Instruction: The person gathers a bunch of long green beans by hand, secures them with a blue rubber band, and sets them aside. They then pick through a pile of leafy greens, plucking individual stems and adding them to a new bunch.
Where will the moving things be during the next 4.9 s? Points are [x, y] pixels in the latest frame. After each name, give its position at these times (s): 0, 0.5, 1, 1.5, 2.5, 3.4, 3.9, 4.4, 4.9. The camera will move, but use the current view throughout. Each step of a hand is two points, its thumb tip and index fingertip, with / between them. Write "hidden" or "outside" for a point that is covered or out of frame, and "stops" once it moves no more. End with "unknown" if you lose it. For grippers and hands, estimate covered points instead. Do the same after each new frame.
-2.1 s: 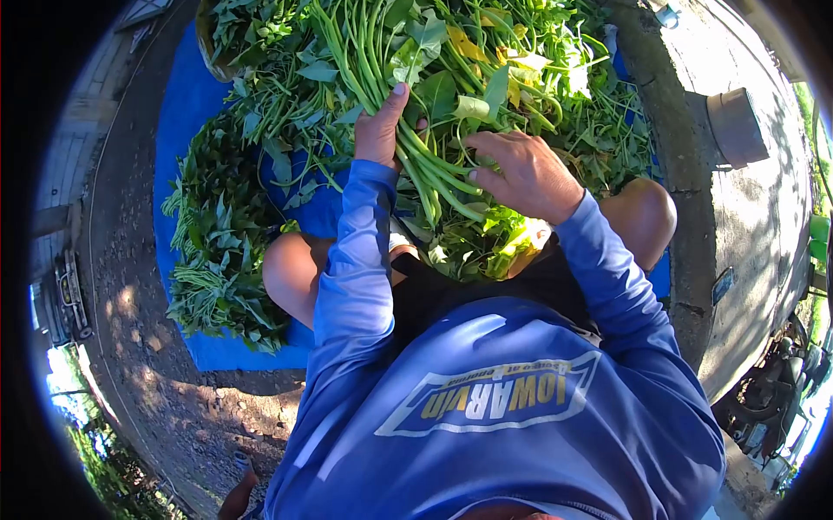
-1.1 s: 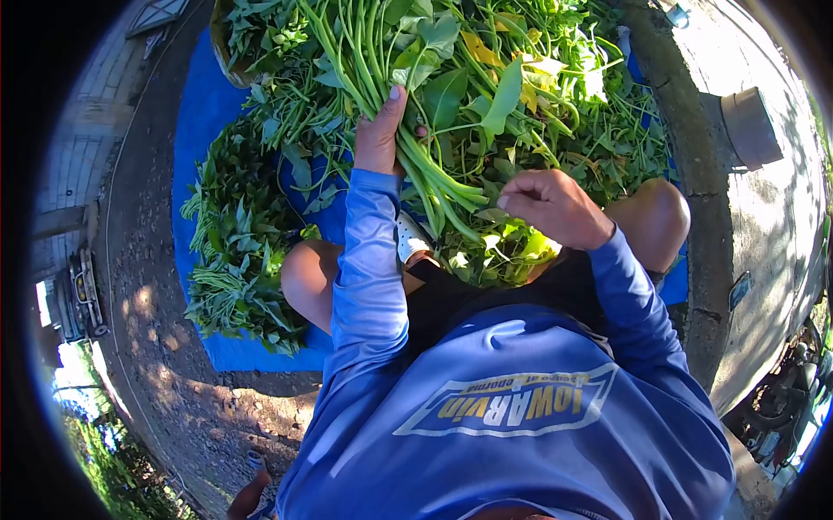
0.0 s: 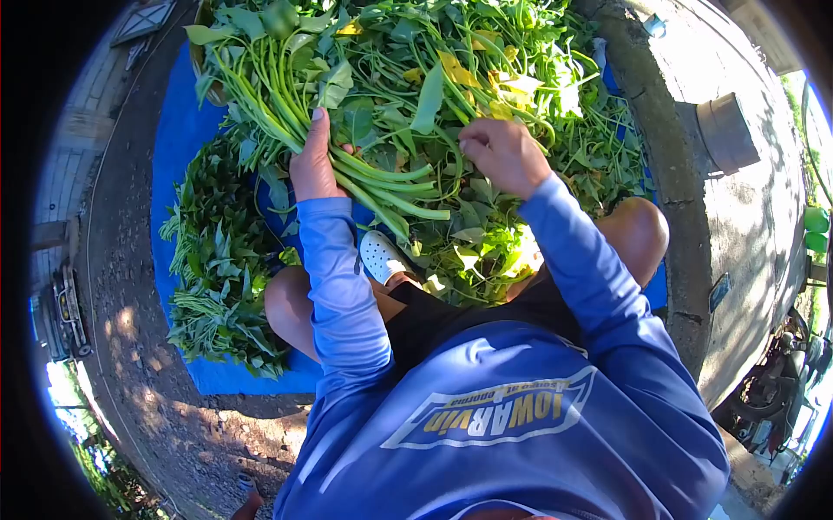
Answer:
bunch of leafy green stems: [299, 123] [294, 133] [308, 127] [370, 125] [364, 133] [373, 128] [373, 136] [383, 139] [342, 116]
leafy green stem: hidden [451, 51] outside [414, 85] hidden hidden hidden hidden hidden
leafy green stem: hidden hidden hidden hidden [460, 58] [483, 29] [398, 131] hidden hidden
left hand: [317, 110]/[325, 119] [316, 119]/[320, 124] [330, 114]/[339, 118] [383, 121]/[408, 124] [403, 151]/[402, 169] [408, 149]/[395, 157] [402, 144]/[407, 156] [423, 156]/[419, 159] [374, 116]/[382, 121]
right hand: [468, 145]/[465, 136] [446, 66]/[446, 56] outside [401, 82]/[404, 61] [458, 79]/[463, 69] [490, 37]/[481, 27] [415, 161]/[416, 152] [392, 98]/[399, 100] [416, 162]/[426, 156]

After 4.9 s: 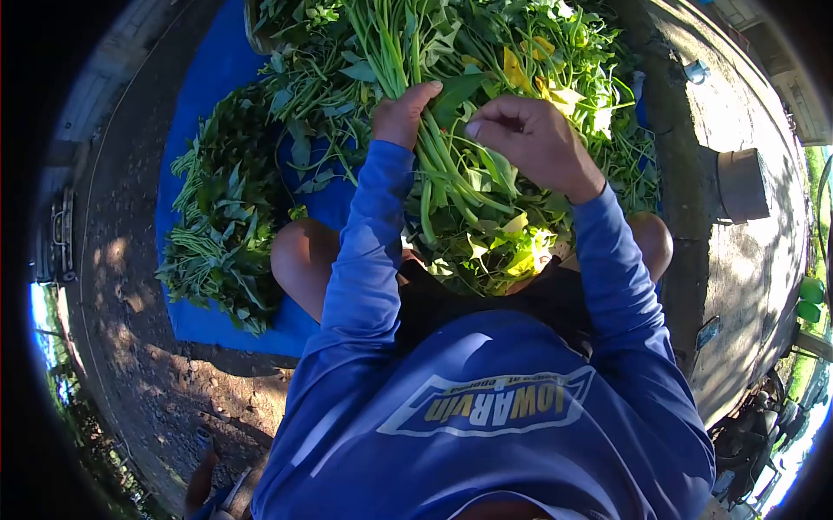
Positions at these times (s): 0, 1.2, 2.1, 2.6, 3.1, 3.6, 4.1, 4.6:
bunch of leafy green stems: [402, 78] [410, 62] [350, 56] [266, 69] [304, 55] [378, 52] [435, 91] [432, 112]
leafy green stem: hidden hidden [470, 101] [470, 72] [519, 27] [556, 14] [463, 94] hidden
left hand: [434, 84]/[437, 92] [436, 65]/[437, 78] [376, 69]/[370, 77] [289, 62]/[290, 75] [343, 63]/[343, 71] [418, 83]/[415, 89] [454, 108]/[469, 118] [462, 127]/[466, 135]
right hand: [474, 130]/[480, 129] [468, 92]/[473, 77] [502, 101]/[498, 102] [476, 78]/[467, 82] [530, 48]/[522, 50] [558, 51]/[564, 47] [474, 122]/[474, 110] [462, 156]/[464, 147]

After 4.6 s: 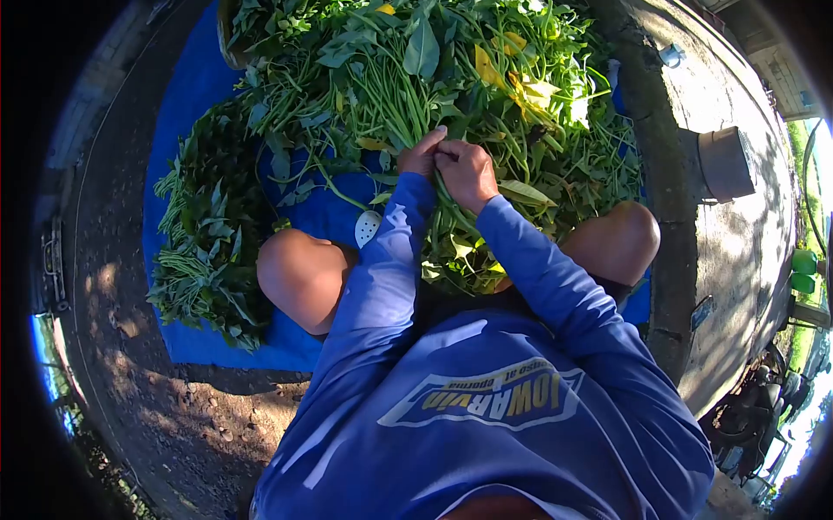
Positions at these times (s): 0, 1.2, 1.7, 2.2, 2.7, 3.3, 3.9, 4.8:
bunch of leafy green stems: [406, 114] [342, 54] [346, 64] [325, 62] [316, 69] [337, 65] [362, 74] [400, 118]
leafy green stem: hidden hidden hidden hidden [520, 101] [562, 11] [527, 11] hidden
left hand: [437, 128]/[442, 135] [375, 43]/[368, 64] [385, 55]/[377, 58] [360, 54]/[356, 59] [355, 61]/[355, 64] [379, 81]/[375, 81] [400, 87]/[397, 90] [432, 129]/[430, 138]
right hand: [439, 156]/[440, 147] [498, 160]/[498, 144] [455, 178]/[455, 179] [491, 171]/[485, 170] [522, 107]/[524, 105] [608, 54]/[592, 41] [555, 69]/[554, 46] [433, 159]/[433, 153]

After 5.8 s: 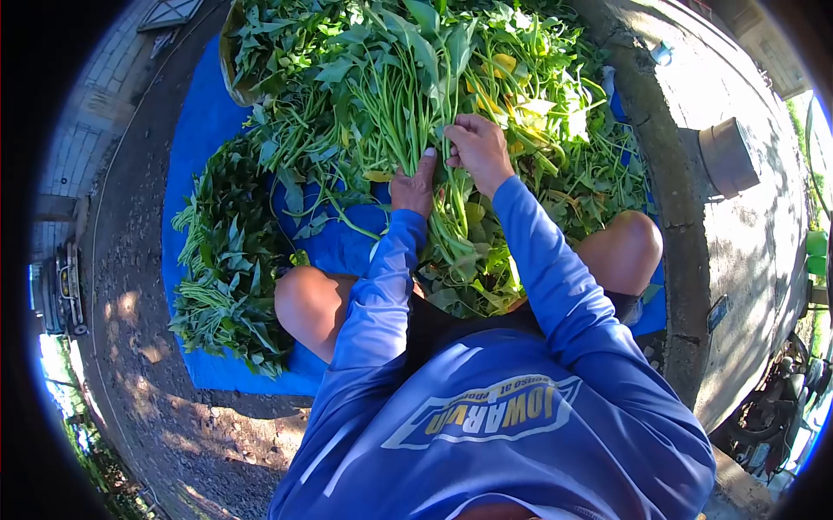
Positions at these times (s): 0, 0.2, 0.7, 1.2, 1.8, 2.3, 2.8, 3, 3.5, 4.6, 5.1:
bunch of leafy green stems: [409, 130] [405, 130] [408, 123] [370, 144] [360, 139] [354, 149] [348, 146] [348, 150] [361, 144] [343, 137] [354, 140]
leafy green stem: hidden hidden hidden hidden hidden hidden hidden hidden hidden [492, 113] [502, 78]
left hand: [431, 150]/[421, 151] [430, 151]/[418, 153] [435, 148]/[422, 147] [398, 145]/[403, 154] [387, 138]/[391, 146] [380, 138]/[380, 142] [374, 133]/[375, 136] [373, 137]/[372, 139] [383, 139]/[388, 153] [379, 142]/[377, 146] [387, 144]/[387, 148]
right hand: [449, 128]/[450, 127] [457, 127]/[469, 122] [436, 116]/[448, 106] [486, 196]/[480, 191] [464, 248]/[463, 234] [465, 245]/[475, 258] [462, 254]/[465, 251] [480, 274]/[483, 273] [489, 204]/[487, 186] [504, 133]/[505, 129] [511, 103]/[519, 99]

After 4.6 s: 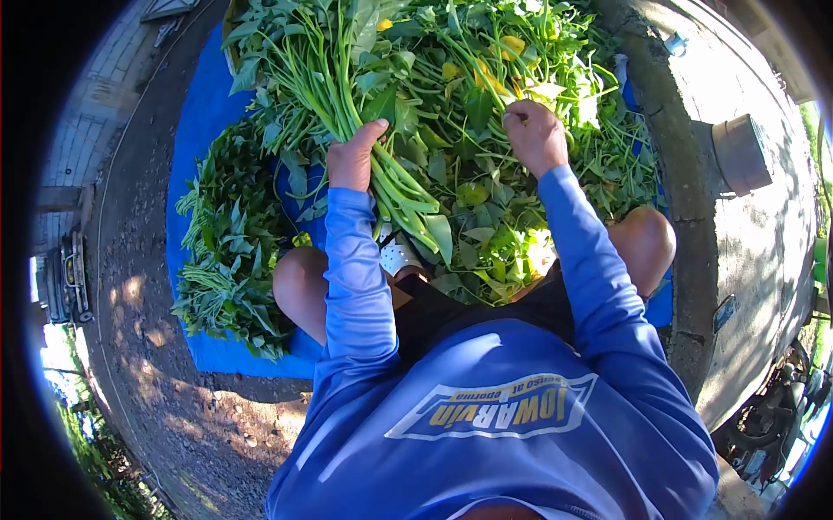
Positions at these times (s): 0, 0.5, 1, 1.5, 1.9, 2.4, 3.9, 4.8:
bunch of leafy green stems: [341, 117] [353, 121] [377, 118] [399, 130] [407, 140] [411, 132] [367, 128] [351, 127]
leafy green stem: [497, 94] [509, 59] outside [423, 126] hidden hidden hidden hidden
leafy green stem: hidden hidden hidden hidden hidden hidden [454, 134] [479, 124]
left hand: [379, 122]/[377, 127] [387, 124]/[388, 128] [409, 127]/[410, 127] [433, 138]/[437, 142] [437, 141]/[440, 142] [445, 153]/[440, 155] [397, 130]/[390, 129] [383, 137]/[384, 146]
right hand: [510, 115]/[511, 111] [518, 84]/[526, 81] outside [458, 155]/[461, 144] [453, 178]/[458, 175] [425, 95]/[428, 89] [447, 201]/[454, 204] [483, 154]/[483, 155]

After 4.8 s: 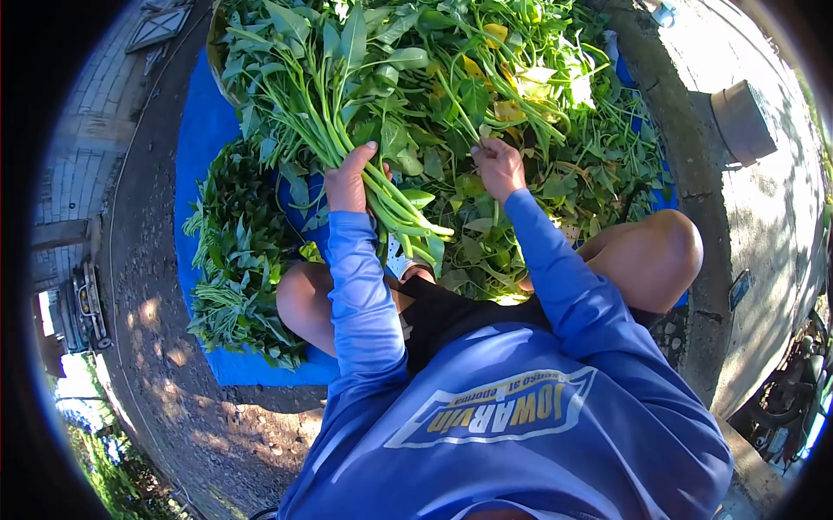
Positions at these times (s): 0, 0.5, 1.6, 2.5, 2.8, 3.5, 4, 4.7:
bunch of leafy green stems: [335, 136] [368, 131] [363, 139] [385, 129] [385, 131] [389, 129] [391, 134] [381, 143]
leafy green stem: [465, 117] [468, 67] hidden hidden hidden hidden hidden hidden
leafy green stem: hidden hidden [502, 77] [539, 31] [541, 54] [510, 85] [503, 66] hidden
left hand: [367, 142]/[371, 150] [405, 136]/[408, 143] [399, 150]/[388, 144] [416, 152]/[412, 148] [419, 151]/[415, 147] [422, 153]/[419, 150] [422, 152]/[416, 146] [416, 157]/[409, 149]
right hand: [475, 147]/[476, 148] [511, 115]/[510, 110] [508, 88]/[514, 84] [544, 39]/[549, 35] [546, 56]/[544, 53] [518, 96]/[510, 100] [505, 79]/[513, 65] [398, 145]/[403, 138]

